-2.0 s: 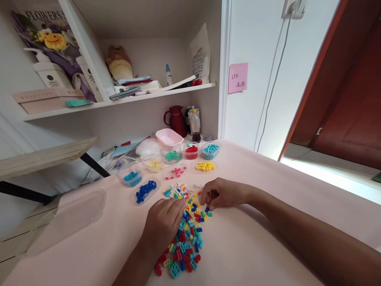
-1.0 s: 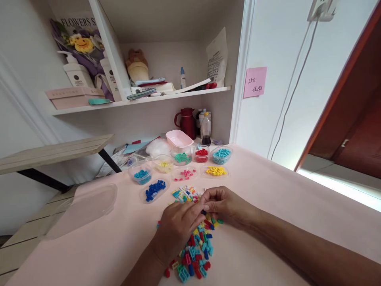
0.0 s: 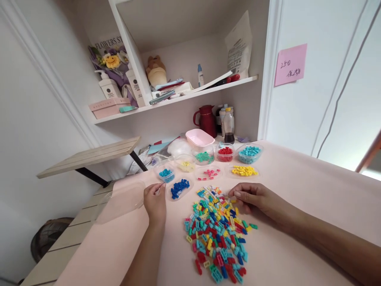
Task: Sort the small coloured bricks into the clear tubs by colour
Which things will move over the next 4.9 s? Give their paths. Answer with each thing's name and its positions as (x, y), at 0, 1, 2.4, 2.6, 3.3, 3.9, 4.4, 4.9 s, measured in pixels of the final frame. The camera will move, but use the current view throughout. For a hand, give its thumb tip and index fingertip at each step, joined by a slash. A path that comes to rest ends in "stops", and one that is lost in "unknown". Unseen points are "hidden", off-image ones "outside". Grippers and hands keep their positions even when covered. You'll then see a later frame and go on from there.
small yellow brick: hidden hidden (239, 196) (253, 164) hidden hidden hidden hidden
small yellow brick: hidden hidden hidden hidden hidden hidden (234, 200) (245, 181)
right hand: (235, 193)/(233, 200) (246, 217)/(239, 210) (243, 192)/(239, 193) (255, 167)/(250, 165) (244, 190)/(240, 191) (240, 202)/(234, 201) (240, 202)/(237, 204) (253, 170)/(251, 171)

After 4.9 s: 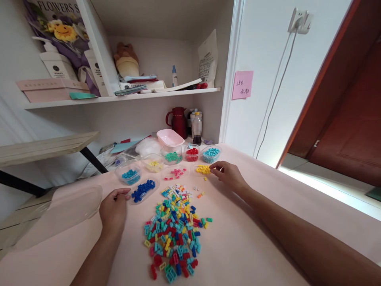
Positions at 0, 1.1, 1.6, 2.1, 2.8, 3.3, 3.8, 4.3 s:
small yellow brick: (205, 180) (213, 167) hidden hidden hidden hidden hidden hidden
pale yellow brick: hidden hidden hidden (203, 190) (202, 189) (160, 156) hidden hidden
right hand: (212, 169)/(210, 170) (215, 168)/(210, 164) (210, 172)/(206, 175) (209, 188)/(203, 189) (203, 190)/(202, 191) (160, 153)/(159, 152) (192, 183)/(191, 187) (182, 251)/(171, 242)

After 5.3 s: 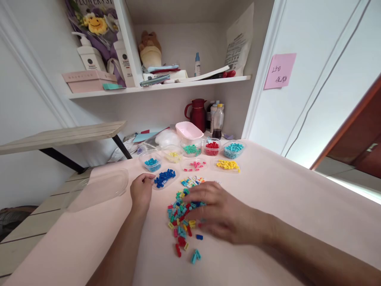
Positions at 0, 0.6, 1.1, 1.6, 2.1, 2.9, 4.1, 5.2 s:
pile of mixed coloured bricks: (188, 213) (196, 205) stops
small red brick: hidden hidden hidden hidden (211, 200) (224, 168) hidden hidden
right hand: (205, 229)/(190, 224) (213, 205)/(205, 203) (238, 199)/(235, 201) (219, 197)/(210, 193) (216, 200)/(211, 200) (227, 168)/(227, 169) (225, 180)/(220, 179) (232, 210)/(217, 197)

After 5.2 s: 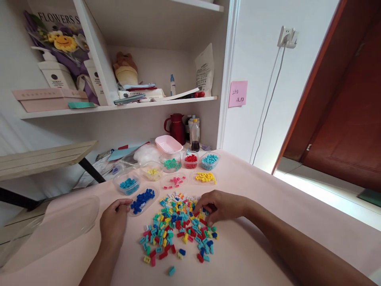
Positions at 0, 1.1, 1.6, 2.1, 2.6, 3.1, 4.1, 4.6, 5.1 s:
small red brick: hidden hidden hidden hidden (194, 216) (191, 219) (190, 175) hidden hidden
right hand: (210, 229)/(196, 216) (200, 215)/(189, 215) (202, 216)/(189, 216) (201, 217)/(194, 218) (200, 218)/(193, 214) (199, 220)/(193, 219) (190, 178)/(191, 176) (198, 149)/(196, 150) (204, 191)/(200, 192)

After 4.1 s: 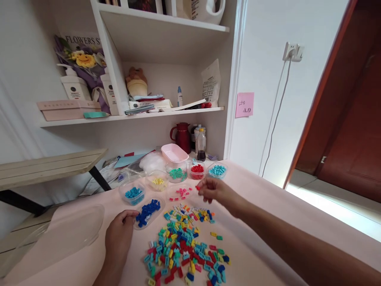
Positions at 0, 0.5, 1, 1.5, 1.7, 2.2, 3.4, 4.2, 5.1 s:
small yellow brick: hidden hidden hidden hidden hidden hidden hidden (207, 228) (224, 181)
right hand: (198, 191)/(199, 188) (206, 160)/(204, 161) (213, 205)/(208, 206) (215, 214)/(209, 215) (217, 216)/(211, 219) (213, 232)/(206, 224) (212, 237)/(202, 236) (219, 238)/(207, 234) (222, 184)/(221, 183)

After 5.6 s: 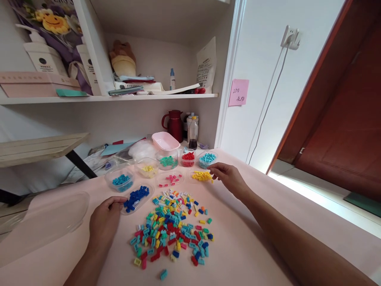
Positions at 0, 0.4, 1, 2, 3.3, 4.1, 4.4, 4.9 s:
small yellow brick: hidden (196, 205) (200, 178) hidden hidden hidden hidden hidden
small yellow brick: hidden hidden hidden hidden (191, 200) (211, 169) hidden hidden
right hand: (211, 170)/(207, 171) (200, 209)/(195, 206) (203, 179)/(200, 180) (198, 192)/(192, 194) (196, 200)/(192, 200) (212, 169)/(209, 171) (207, 197)/(215, 207) (207, 217)/(199, 215)

